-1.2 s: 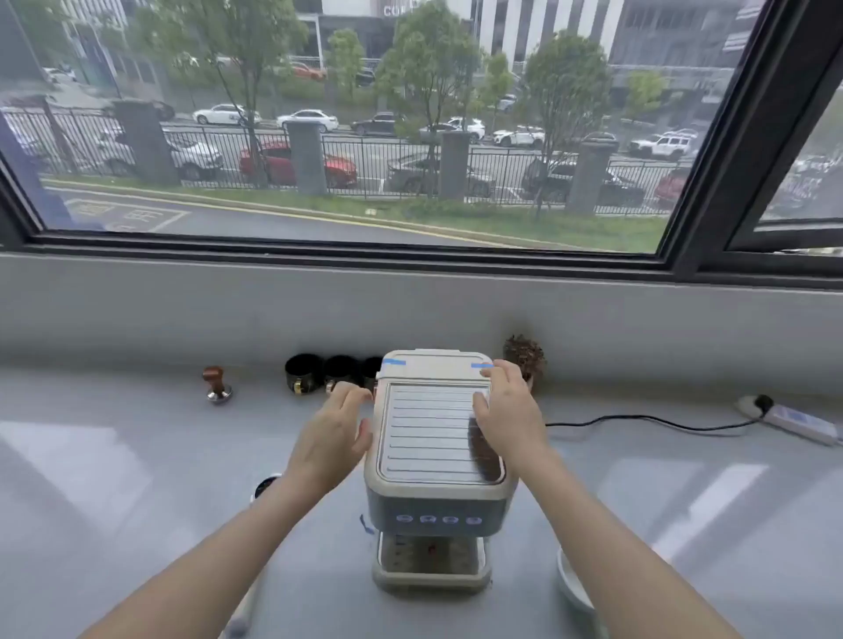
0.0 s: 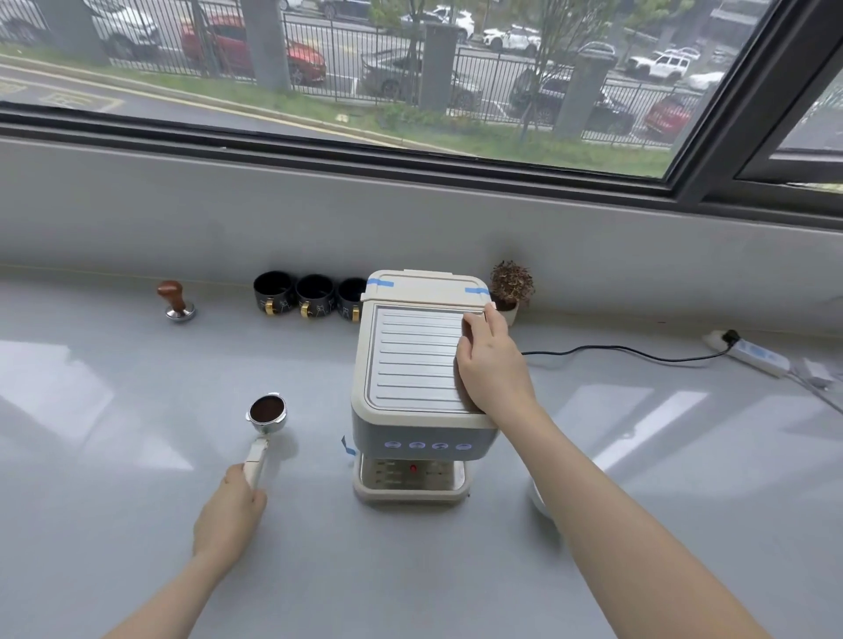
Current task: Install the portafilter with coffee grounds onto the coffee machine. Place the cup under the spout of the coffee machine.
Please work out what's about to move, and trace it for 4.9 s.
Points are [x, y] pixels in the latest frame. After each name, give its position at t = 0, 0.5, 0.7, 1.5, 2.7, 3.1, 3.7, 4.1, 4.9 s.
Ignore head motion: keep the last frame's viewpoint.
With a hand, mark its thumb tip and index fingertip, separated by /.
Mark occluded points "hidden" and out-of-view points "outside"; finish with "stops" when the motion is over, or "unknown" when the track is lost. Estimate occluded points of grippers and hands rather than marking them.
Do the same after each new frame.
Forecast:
portafilter with cream handle: [259, 445] [352, 494] [379, 481] [354, 459] [418, 482] [416, 500] stops
white cup: [539, 498] [539, 498] [539, 498] [539, 498] [539, 498] [539, 498] [564, 489] [566, 491] [416, 474]
left hand: [246, 497]/[244, 483] [322, 538]/[334, 530] [347, 521]/[352, 522] [351, 472]/[360, 465] [432, 493]/[431, 523] [383, 489]/[394, 496] [367, 386]/[372, 354] stops
right hand: [468, 335]/[465, 317] [450, 340]/[460, 316] [450, 340]/[462, 313] [452, 341]/[461, 315] [470, 347]/[463, 321] [476, 348]/[470, 322] [583, 507]/[599, 502] [564, 508]/[558, 526] [432, 451]/[445, 485]

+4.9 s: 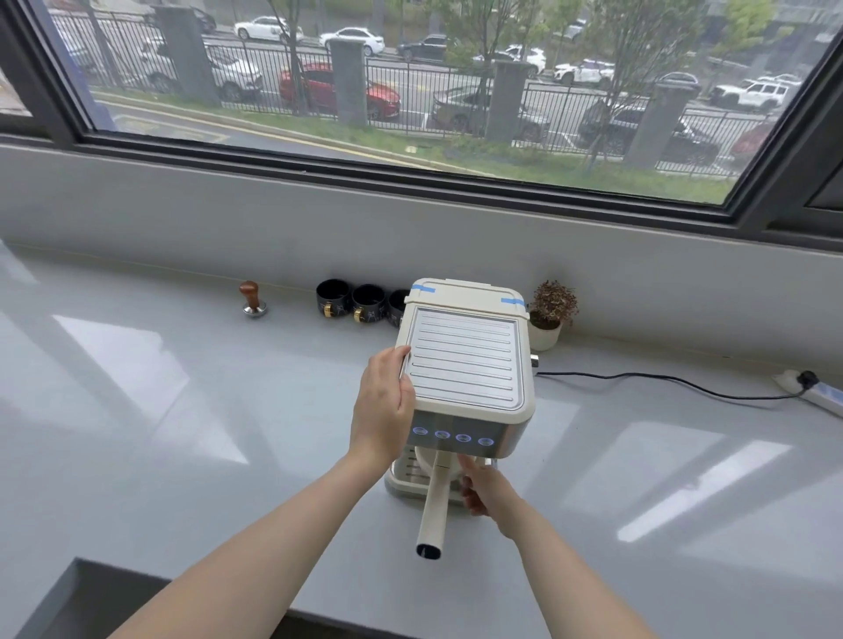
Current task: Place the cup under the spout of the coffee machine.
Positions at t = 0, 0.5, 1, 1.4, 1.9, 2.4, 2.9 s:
right hand: [459, 448]/[469, 482] [478, 456]/[478, 467] [458, 439]/[526, 392] [459, 441]/[529, 393] [457, 447]/[532, 396] [473, 454]/[530, 395] [491, 453]/[526, 392]

